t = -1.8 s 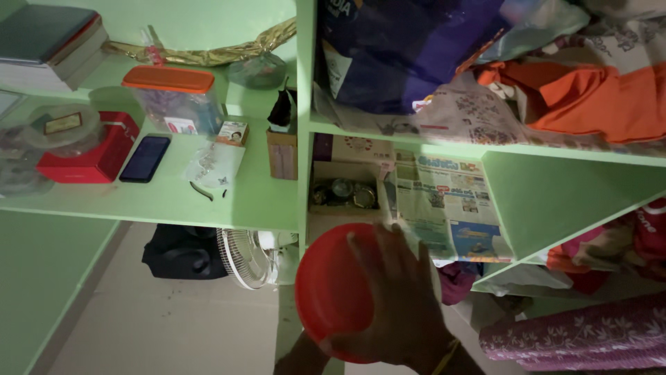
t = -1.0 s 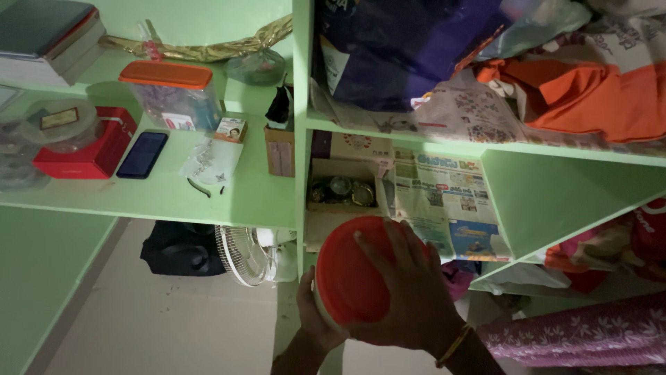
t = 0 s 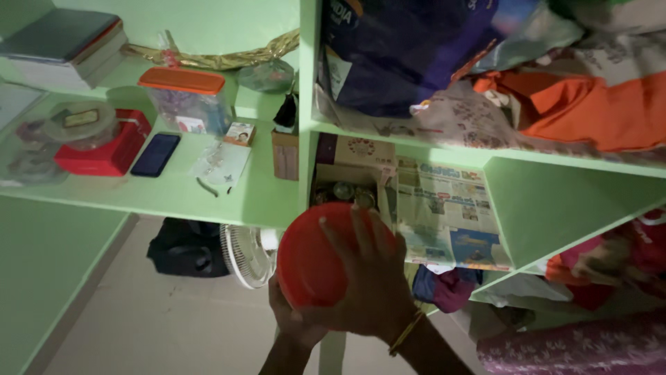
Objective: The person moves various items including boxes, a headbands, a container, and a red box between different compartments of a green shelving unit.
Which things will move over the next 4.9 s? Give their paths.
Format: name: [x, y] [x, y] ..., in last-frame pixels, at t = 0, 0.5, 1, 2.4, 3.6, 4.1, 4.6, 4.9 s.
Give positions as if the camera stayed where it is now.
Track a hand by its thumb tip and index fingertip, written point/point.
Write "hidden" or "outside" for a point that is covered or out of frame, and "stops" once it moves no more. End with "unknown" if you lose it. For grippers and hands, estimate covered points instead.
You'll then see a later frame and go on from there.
round plastic container with red lid: [335, 266] [324, 270] [329, 269] [241, 196] [241, 156] [238, 170] [239, 179] [246, 183]
left hand: [280, 270]/[312, 248] [265, 279]/[300, 254] [274, 269]/[305, 256] [206, 172]/[222, 188] [212, 133]/[217, 133] [210, 159]/[214, 158] [209, 163]/[214, 161] [220, 164]/[224, 162]
right hand: [301, 317]/[326, 222] [338, 240]/[367, 189] [367, 238]/[351, 239] [276, 190]/[281, 195] [269, 154]/[294, 141] [265, 171]/[284, 151] [263, 176]/[284, 160] [274, 182]/[286, 167]

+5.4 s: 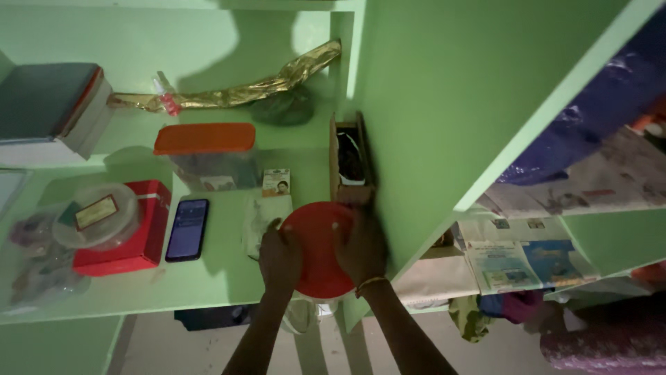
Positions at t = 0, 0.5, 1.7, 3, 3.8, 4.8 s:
round plastic container with red lid: [323, 251] [323, 256] [332, 260] [353, 272] stops
brown cardboard box of bangles: [444, 243] [444, 243] [444, 243] [444, 243] [444, 243] [416, 230]
left hand: [289, 225]/[283, 221] [295, 224]/[285, 223] [296, 234]/[266, 228] outside/[515, 359] [486, 353]/[465, 315] [464, 318]/[441, 303]
right hand: [336, 224]/[351, 205] [325, 224]/[344, 207] [346, 271]/[377, 223] [533, 339]/[530, 299] [497, 272]/[502, 243] [450, 238]/[450, 234]

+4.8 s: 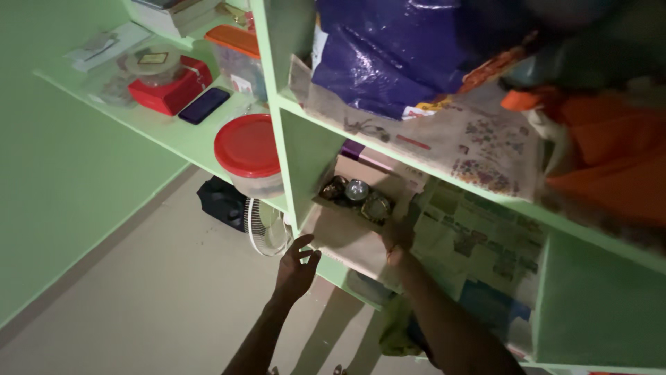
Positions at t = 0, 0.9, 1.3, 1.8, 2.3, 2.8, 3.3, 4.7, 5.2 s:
brown cardboard box of bangles: [359, 197] [358, 235] [327, 256] [289, 260] [295, 260] [299, 266] [270, 261] [215, 265] [210, 273]
left hand: [318, 254]/[310, 235] [301, 264]/[310, 239] [283, 260]/[293, 246] [245, 277]/[263, 267] [250, 278]/[262, 262] [252, 276]/[257, 262] [222, 278]/[217, 251] [150, 296]/[145, 262] [150, 297]/[139, 259]
right hand: [382, 217]/[391, 219] [405, 242]/[407, 252] [374, 244]/[376, 245] [334, 285]/[341, 234] [329, 278]/[335, 226] [360, 244]/[351, 237] [338, 267]/[324, 246] [288, 235]/[276, 231] [226, 263]/[249, 224]

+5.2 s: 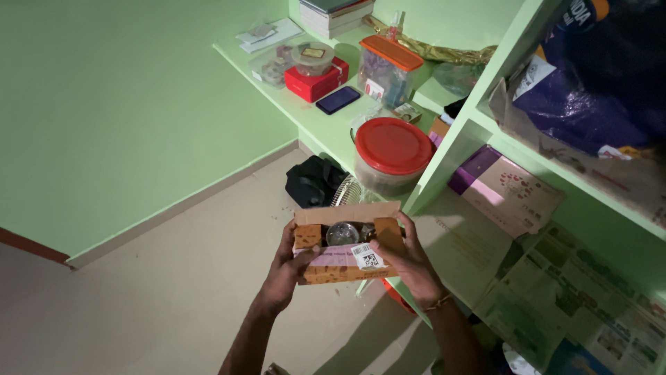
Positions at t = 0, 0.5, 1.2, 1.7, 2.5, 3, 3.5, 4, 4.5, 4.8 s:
brown cardboard box of bangles: [348, 246] [347, 252] [343, 253] [342, 254] [332, 248] [342, 245] [323, 228] [313, 191] [312, 144] [317, 118]
left hand: [314, 250]/[301, 216] [305, 236]/[305, 227] [304, 241]/[304, 231] [300, 234]/[303, 230] [287, 237]/[295, 225] [273, 222]/[289, 215] [241, 194]/[250, 193] [236, 152]/[237, 147] [252, 76]/[258, 78] [261, 48]/[262, 51]
right hand: [379, 241]/[392, 214] [388, 237]/[383, 226] [371, 249]/[386, 215] [379, 250]/[385, 216] [375, 233]/[362, 216] [372, 237]/[361, 225] [327, 218]/[324, 203] [313, 167]/[312, 165] [313, 90]/[317, 85] [311, 52]/[324, 49]

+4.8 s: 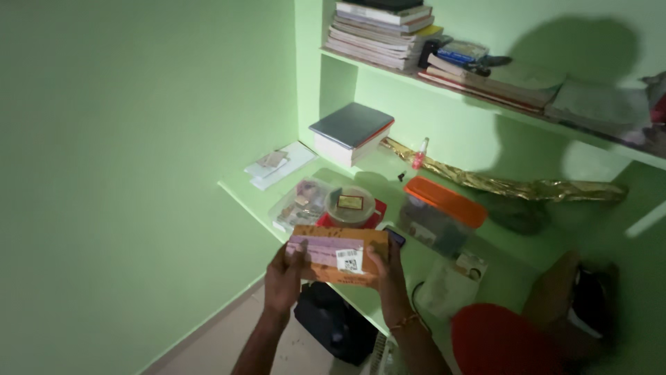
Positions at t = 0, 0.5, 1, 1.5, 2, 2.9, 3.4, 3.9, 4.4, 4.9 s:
brown cardboard box of bangles: [337, 255] [302, 225] [299, 211] [298, 206] [304, 209] stops
left hand: [300, 246]/[296, 240] [271, 202]/[272, 200] [271, 191]/[274, 188] [275, 189]/[269, 180] [318, 206]/[313, 181] outside outside outside outside outside
right hand: [372, 249]/[381, 232] [319, 217]/[333, 219] [307, 205]/[324, 207] [304, 204]/[323, 200] [348, 227]/[371, 218] outside outside outside outside outside

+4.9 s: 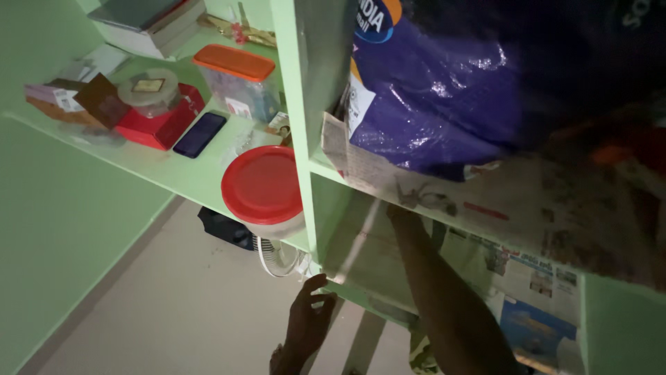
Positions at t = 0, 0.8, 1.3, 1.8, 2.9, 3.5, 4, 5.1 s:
pink and purple box with hearts: hidden [406, 260] [385, 304] [303, 331] outside outside outside [76, 177]
left hand: [332, 299]/[324, 277] [336, 283]/[331, 274] outside/[318, 277] outside/[288, 335] [155, 374]/[175, 331] outside/[129, 354] outside [4, 162]/[55, 167]
right hand: [421, 176]/[407, 179] [457, 239]/[438, 233] [415, 282]/[398, 266] [400, 319]/[354, 282] [345, 355]/[330, 326] outside/[256, 355] outside/[154, 369] [194, 188]/[213, 191]

